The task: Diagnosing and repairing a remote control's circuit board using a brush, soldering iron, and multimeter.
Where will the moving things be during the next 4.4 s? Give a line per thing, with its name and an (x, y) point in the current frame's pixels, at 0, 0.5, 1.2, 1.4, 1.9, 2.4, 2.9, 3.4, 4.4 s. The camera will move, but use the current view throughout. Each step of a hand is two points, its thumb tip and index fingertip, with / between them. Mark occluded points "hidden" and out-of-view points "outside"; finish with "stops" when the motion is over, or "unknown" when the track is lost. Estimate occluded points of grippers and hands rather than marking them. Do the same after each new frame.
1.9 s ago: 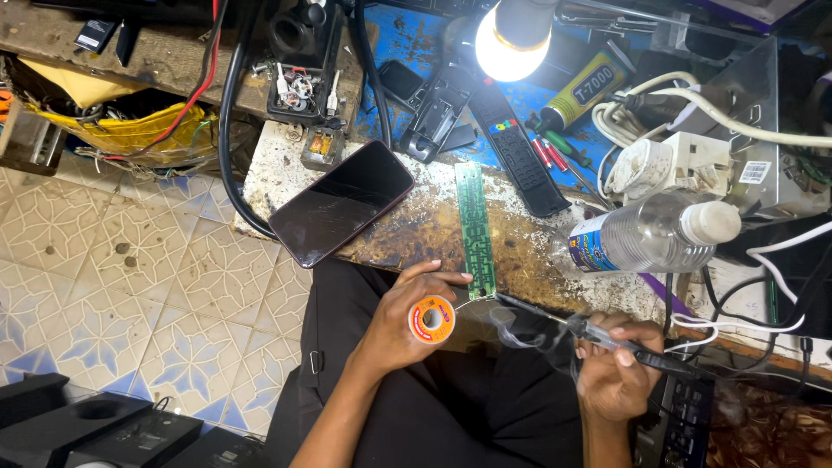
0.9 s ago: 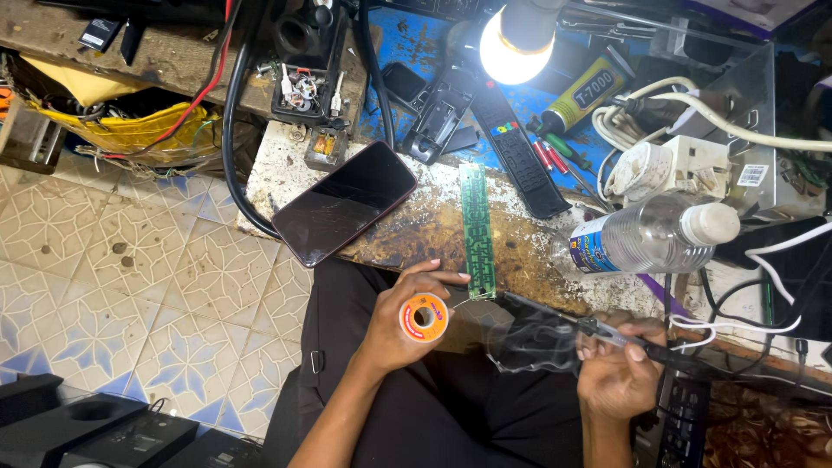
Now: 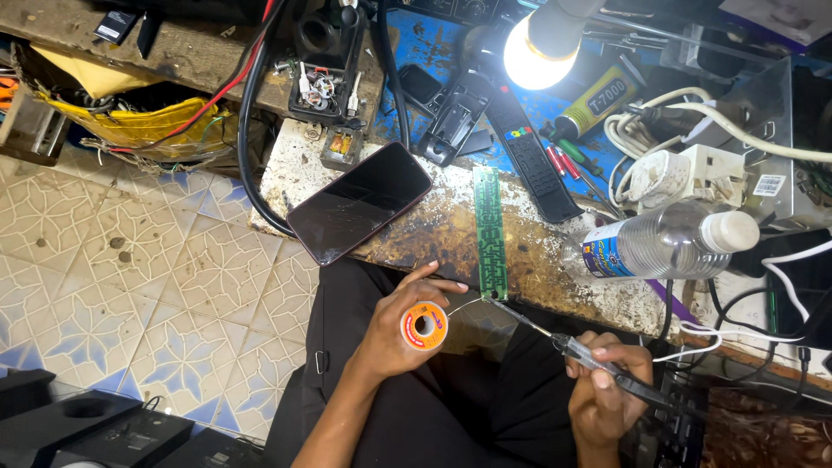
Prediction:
orange-labelled solder wire spool: (424, 326) (425, 327) (431, 299) (459, 266) (460, 255) (452, 209) (453, 208) (432, 231) (434, 299)
soldering iron: (591, 359) (594, 359) (605, 346) (616, 344) (611, 316) (555, 245) (552, 243) (516, 218) (520, 260)
green circuit board: (490, 234) (490, 234) (490, 234) (490, 234) (490, 234) (490, 234) (490, 234) (482, 236) (476, 265)
left hand: (452, 323)/(443, 311) (452, 325)/(444, 309) (465, 286)/(450, 275) (482, 269)/(474, 248) (478, 258)/(478, 236) (461, 217)/(455, 187) (459, 219)/(453, 186) (454, 216)/(438, 203) (452, 285)/(445, 275)
right hand: (597, 373)/(598, 361) (602, 372)/(600, 359) (612, 364)/(618, 348) (621, 362)/(631, 345) (613, 333)/(626, 318) (556, 255)/(564, 241) (555, 252)/(560, 238) (466, 274)/(492, 226) (534, 333)/(496, 275)

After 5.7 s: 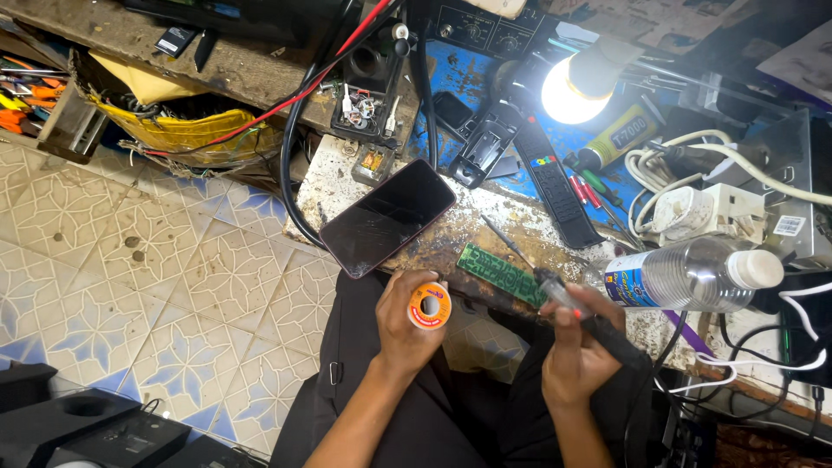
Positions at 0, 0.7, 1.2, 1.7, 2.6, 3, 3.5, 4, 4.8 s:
soldering iron: (562, 296) (559, 306) (552, 309) (553, 309) (559, 310) (553, 314) stops
left hand: (450, 286)/(436, 279) (433, 305)/(441, 278) (434, 301)/(441, 278) (432, 303)/(442, 279) (440, 297)/(436, 273) stops
right hand: (564, 314)/(573, 294) (564, 313)/(560, 300) (556, 315)/(551, 302) (558, 316)/(551, 301) (563, 318)/(559, 304) (556, 320)/(551, 307) stops

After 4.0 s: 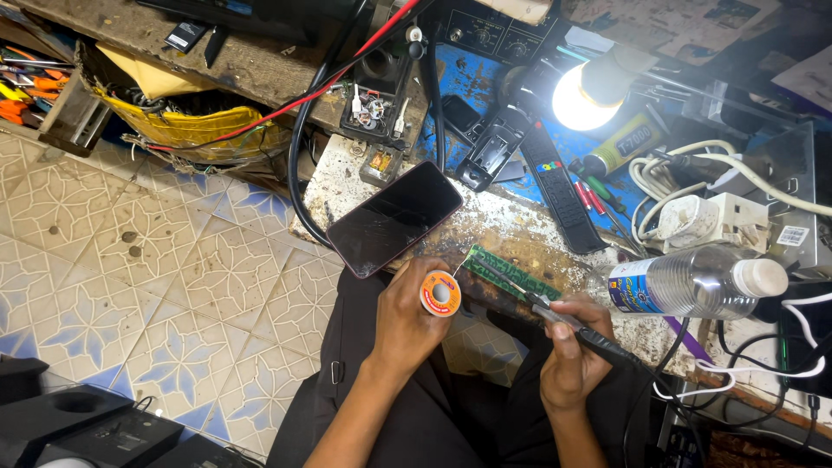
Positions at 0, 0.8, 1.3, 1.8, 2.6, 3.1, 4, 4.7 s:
orange-labelled solder wire spool: (439, 294) (436, 293) (436, 292) (468, 255) (519, 218) stops
soldering iron: (554, 317) (554, 317) (569, 324) (654, 400) (699, 424) (733, 450) (669, 421) (628, 400)
green circuit board: (512, 278) (512, 278) (512, 278) (512, 278) (512, 278) (556, 292) (568, 340) (538, 403)
left hand: (441, 300)/(445, 277) (442, 298)/(443, 273) (443, 297)/(442, 273) (508, 269)/(478, 231) (488, 223)/(518, 215) (543, 294)/(560, 282) (574, 379)/(580, 352) (557, 445)/(539, 441)
right hand: (558, 326)/(555, 312) (560, 326)/(556, 312) (570, 330)/(568, 315) (668, 445)/(678, 420) outside/(718, 453) outside (670, 458)/(681, 426) (592, 450)/(611, 405)

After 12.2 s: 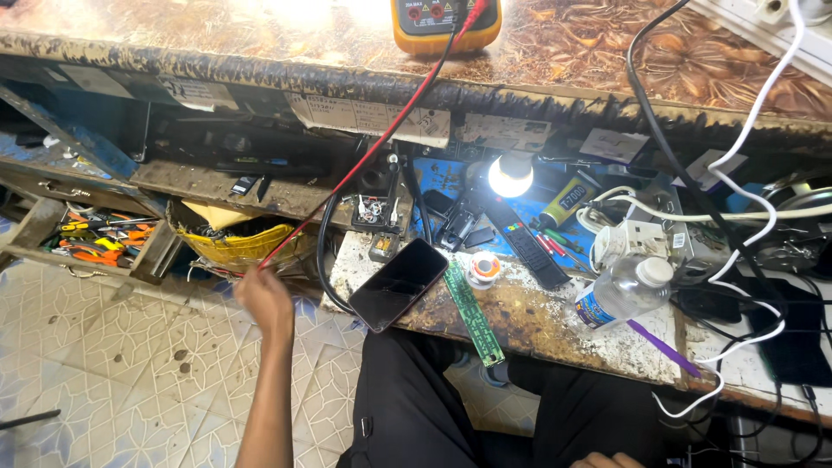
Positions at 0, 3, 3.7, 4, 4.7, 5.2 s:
orange-labelled solder wire spool: (484, 270) (484, 270) (484, 270) (484, 270) (484, 270) (498, 261)
red multimeter probe: (259, 270) hidden hidden (428, 458) (460, 362) (473, 336)
black multimeter probe: hidden hidden hidden hidden (544, 356) (513, 282)
left hand: (269, 273)/(269, 268) (491, 298)/(509, 317) unknown

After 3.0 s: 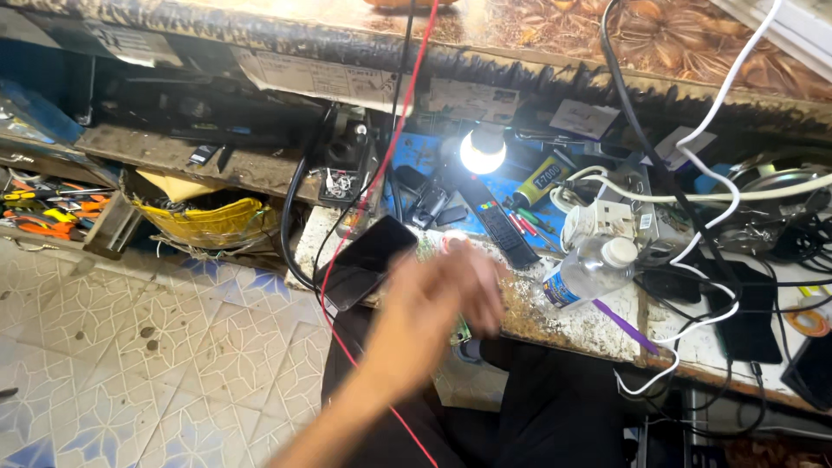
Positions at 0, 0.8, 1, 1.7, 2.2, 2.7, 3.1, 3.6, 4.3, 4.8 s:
orange-labelled solder wire spool: (454, 243) (454, 243) (454, 243) (454, 243) (475, 238) (485, 237) stops
red multimeter probe: hidden hidden (399, 431) (433, 338) (447, 313) (444, 331) (416, 329) (439, 370) (474, 396) (538, 430)
black multimeter probe: hidden hidden hidden (517, 333) (490, 260) (579, 375) (533, 379) (506, 380) (523, 410) (536, 414)

